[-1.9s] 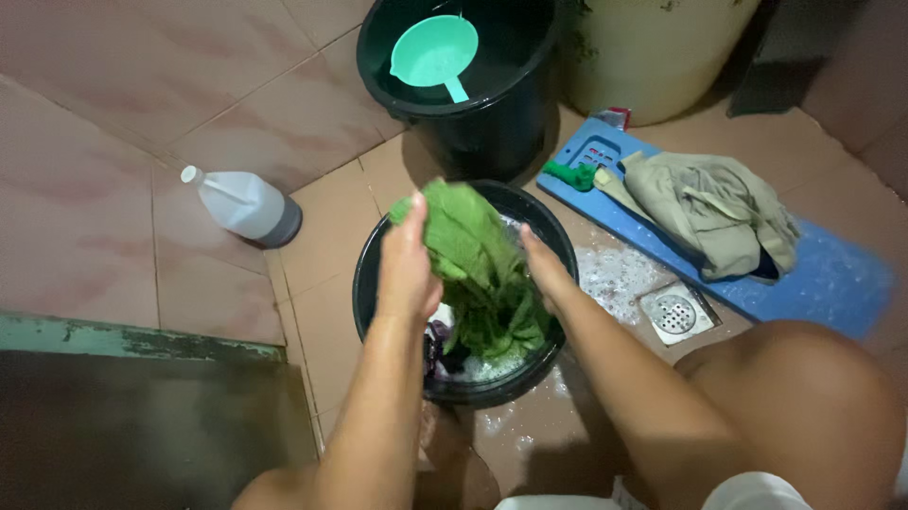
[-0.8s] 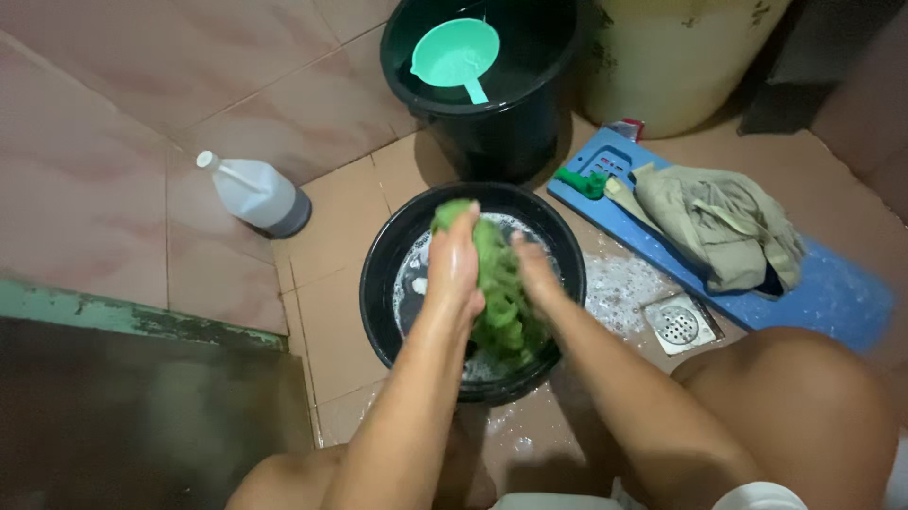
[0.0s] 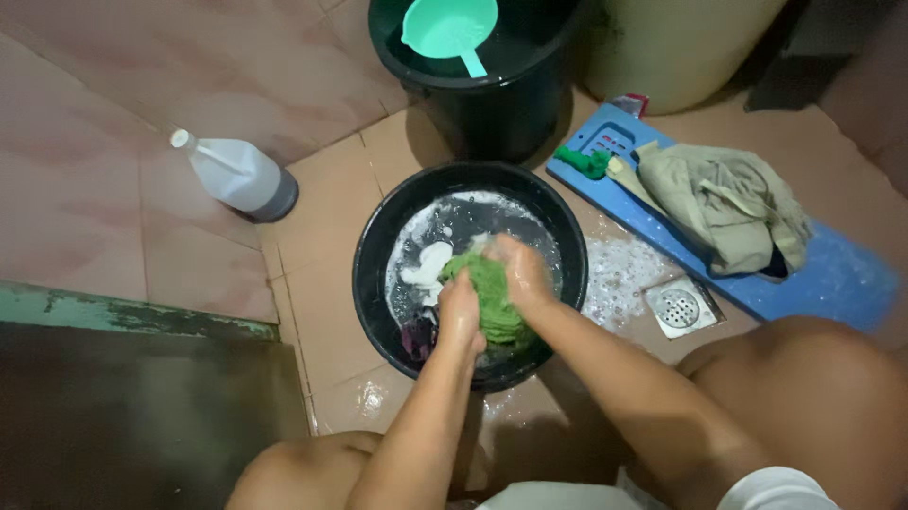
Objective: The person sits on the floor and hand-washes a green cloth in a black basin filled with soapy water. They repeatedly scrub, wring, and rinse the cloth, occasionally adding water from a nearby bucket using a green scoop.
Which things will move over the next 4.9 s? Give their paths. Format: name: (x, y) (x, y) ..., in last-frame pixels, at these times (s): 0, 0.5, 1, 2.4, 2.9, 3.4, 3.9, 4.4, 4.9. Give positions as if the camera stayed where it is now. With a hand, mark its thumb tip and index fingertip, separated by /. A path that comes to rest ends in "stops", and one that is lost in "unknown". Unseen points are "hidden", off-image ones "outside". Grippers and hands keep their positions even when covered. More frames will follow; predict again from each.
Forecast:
green cloth: (491, 300) (496, 249) (500, 287) (503, 297) (517, 237) (506, 302) (506, 296) (488, 275) (512, 277)
left hand: (465, 266)/(482, 264) (410, 195)/(460, 195) (471, 230)/(477, 232) (483, 227)/(485, 237) (508, 305)/(499, 288) (478, 247)/(490, 252) (464, 248)/(465, 241) (421, 245)/(452, 234) (461, 246)/(488, 255)
right hand: (489, 250)/(484, 261) (541, 223)/(522, 235) (488, 245)/(492, 209) (479, 198)/(476, 229) (456, 44)/(498, 92) (523, 261)/(492, 227) (513, 250)/(506, 238) (486, 222)/(472, 197) (435, 284)/(441, 286)

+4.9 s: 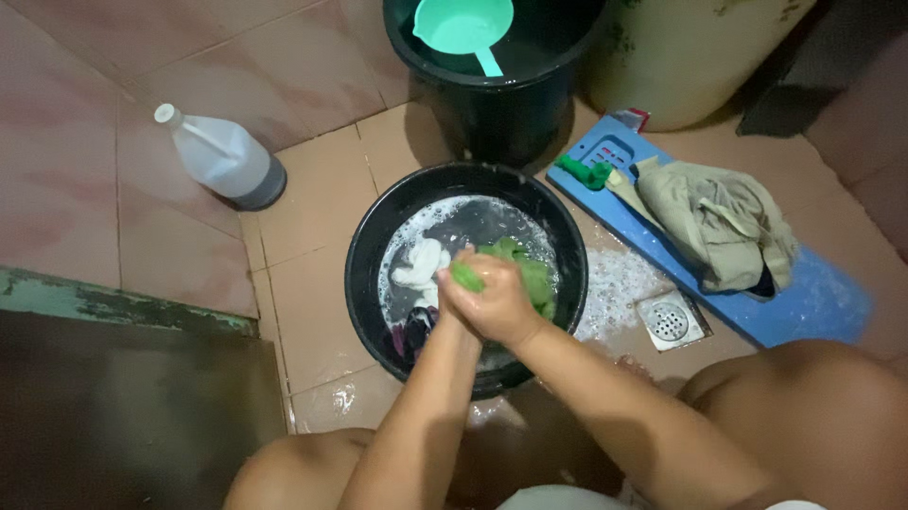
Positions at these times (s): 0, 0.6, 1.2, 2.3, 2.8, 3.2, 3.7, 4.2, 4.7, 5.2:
green cloth: (519, 276) (518, 283) (498, 277) (506, 299) (512, 287) (504, 290) (517, 269) (524, 283) (499, 281) (531, 287)
left hand: (464, 242)/(493, 253) (492, 274)/(494, 264) (455, 219)/(468, 220) (490, 238)/(501, 232) (468, 266)/(468, 259) (457, 252)/(487, 246) (488, 254)/(509, 261) (522, 268)/(513, 251) (477, 236)/(477, 246) (479, 249)/(500, 253)
right hand: (445, 279)/(449, 281) (502, 193)/(515, 220) (505, 301)/(492, 267) (500, 228)/(499, 247) (516, 265)/(529, 219) (482, 242)/(472, 255) (483, 260)/(491, 277) (498, 228)/(493, 236) (520, 297)/(512, 240) (472, 239)/(478, 258)

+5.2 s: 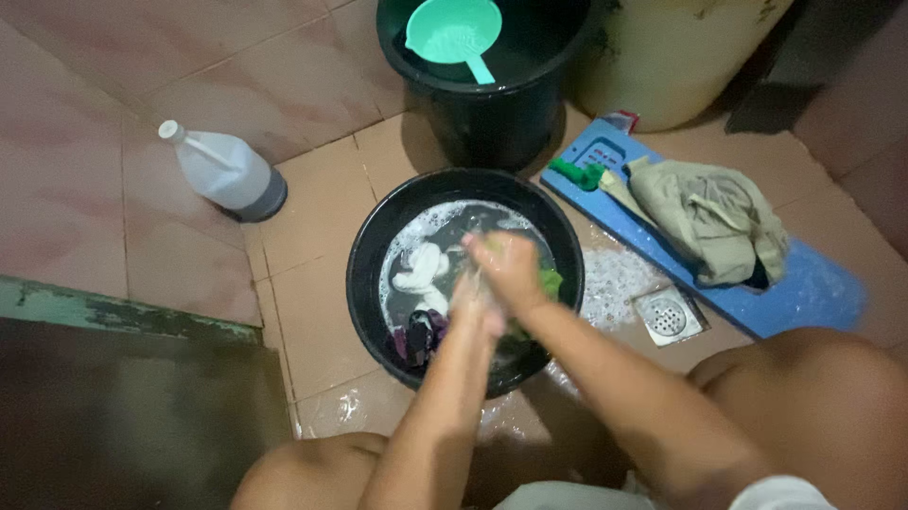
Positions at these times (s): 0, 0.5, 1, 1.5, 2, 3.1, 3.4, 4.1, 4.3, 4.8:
green cloth: (531, 290) (513, 265) (510, 257) (529, 280) (518, 293) (519, 272) (497, 291) (503, 273) (487, 240) (503, 285)
left hand: (478, 254)/(499, 257) (527, 310)/(518, 304) (488, 192)/(495, 181) (470, 251)/(505, 253) (500, 246)/(514, 249) (472, 247)/(504, 243) (499, 254)/(525, 265) (487, 218)/(498, 218) (403, 198)/(443, 183) (491, 260)/(509, 259)
right hand: (470, 244)/(477, 262) (507, 167)/(516, 190) (529, 246)/(523, 217) (477, 253)/(480, 271) (509, 231)/(512, 244) (524, 217)/(507, 218) (500, 229)/(513, 262) (502, 272)/(505, 237) (536, 222)/(523, 202) (503, 234)/(503, 250)

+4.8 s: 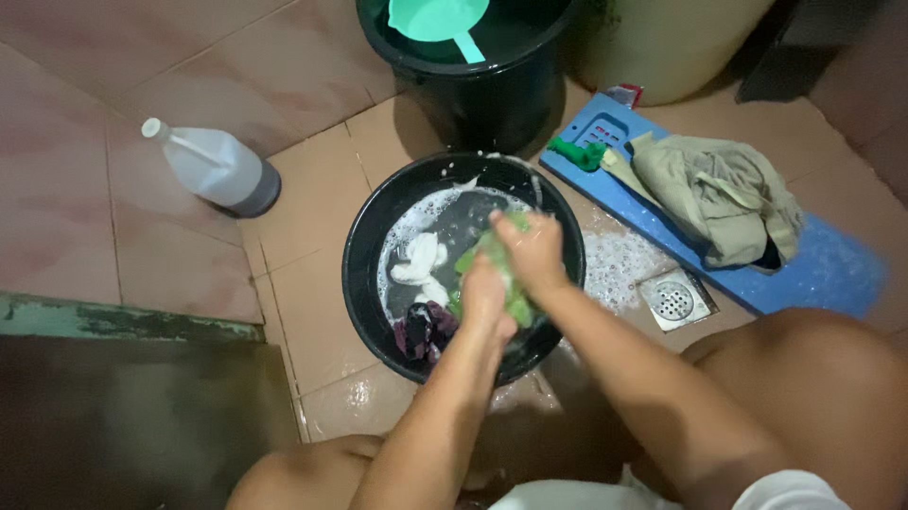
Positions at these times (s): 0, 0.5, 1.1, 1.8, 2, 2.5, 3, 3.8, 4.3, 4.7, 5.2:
green cloth: (497, 275) (512, 262) (494, 266) (509, 284) (490, 279) (487, 285) (518, 267) (506, 278) (484, 257) (506, 290) (506, 297)
left hand: (484, 249)/(503, 247) (493, 205)/(510, 203) (477, 252)/(494, 254) (480, 219)/(494, 228) (437, 205)/(454, 206) (435, 220)/(454, 223) (457, 242)/(485, 242) (472, 283)/(463, 266) (390, 213)/(421, 209) (479, 241)/(506, 245) (480, 229)/(496, 234)
right hand: (493, 222)/(495, 239) (557, 215)/(519, 235) (489, 236)/(488, 244) (511, 220)/(497, 194) (495, 263)/(494, 258) (471, 283)/(470, 255) (451, 252)/(454, 256) (553, 218)/(564, 191) (497, 231)/(489, 210) (474, 233)/(479, 246) (497, 219)/(492, 216)

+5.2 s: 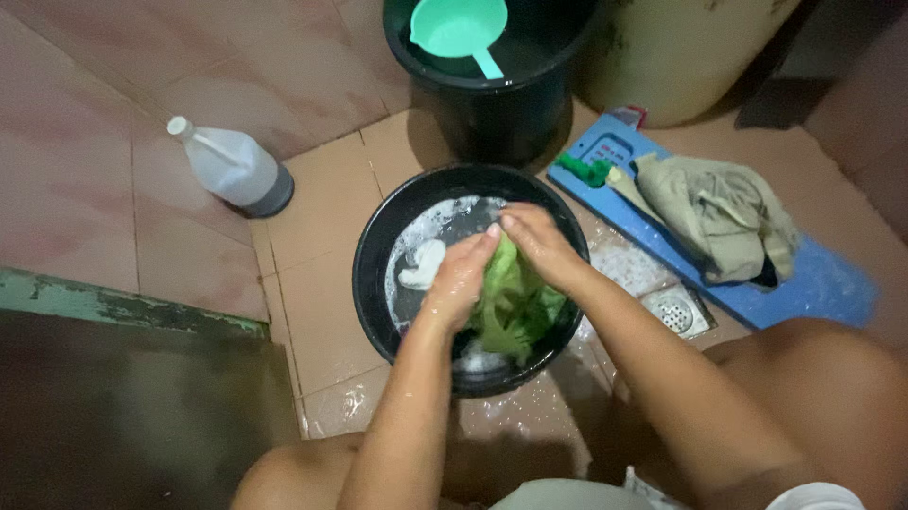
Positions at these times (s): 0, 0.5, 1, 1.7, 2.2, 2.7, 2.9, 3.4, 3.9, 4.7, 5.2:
green cloth: (511, 297) (514, 260) (530, 239) (513, 289) (516, 293) (475, 265) (485, 270) (494, 287) (501, 282) (495, 288) (499, 277)
left hand: (489, 229)/(504, 236) (534, 300)/(517, 266) (448, 214)/(431, 185) (474, 266)/(458, 268) (498, 301)/(494, 281) (380, 235)/(413, 219) (440, 243)/(474, 229) (480, 244)/(503, 260) (490, 234)/(501, 241) (467, 244)/(485, 238) (476, 222)/(496, 231)
right hand: (505, 222)/(499, 220) (460, 187)/(453, 190) outside (547, 235)/(546, 216) (516, 253)/(504, 243) (529, 222)/(508, 198) (455, 222)/(448, 223) (461, 239)/(467, 244) (504, 286)/(506, 239) (472, 229)/(475, 232) (520, 207)/(499, 209)

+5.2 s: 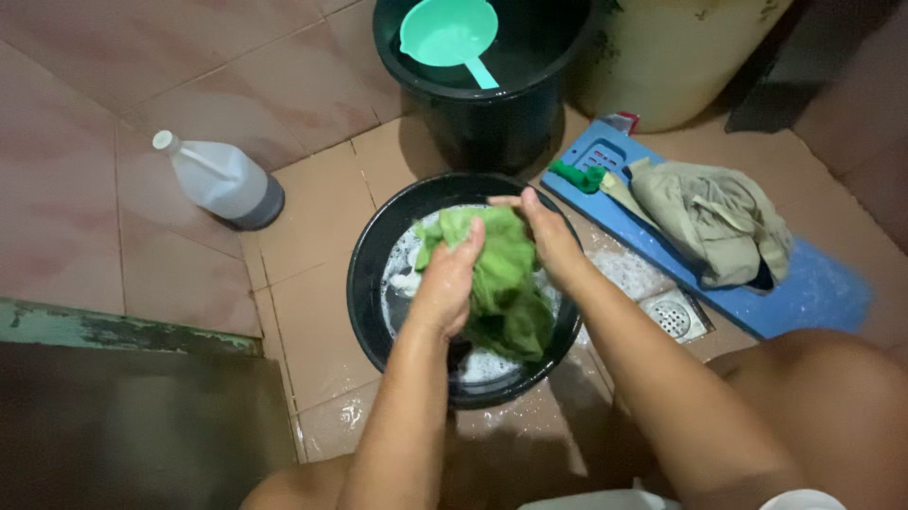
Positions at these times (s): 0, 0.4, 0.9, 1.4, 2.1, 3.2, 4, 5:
green cloth: (499, 278) (490, 266) (489, 278) (500, 303) (492, 292) (516, 276) (509, 269) (474, 270)
left hand: (475, 222)/(495, 230) (407, 224)/(460, 228) (459, 249)/(474, 241) (489, 248)/(493, 248) (467, 224)/(470, 228) (518, 305)/(508, 311) (457, 260)/(475, 265) (377, 210)/(416, 205)
right hand: (519, 205)/(497, 208) (509, 222)/(500, 193) (463, 255)/(461, 253) (472, 244)/(459, 245) (475, 285)/(463, 245) (525, 161)/(521, 179) (471, 268)/(477, 284) (509, 243)/(499, 226)

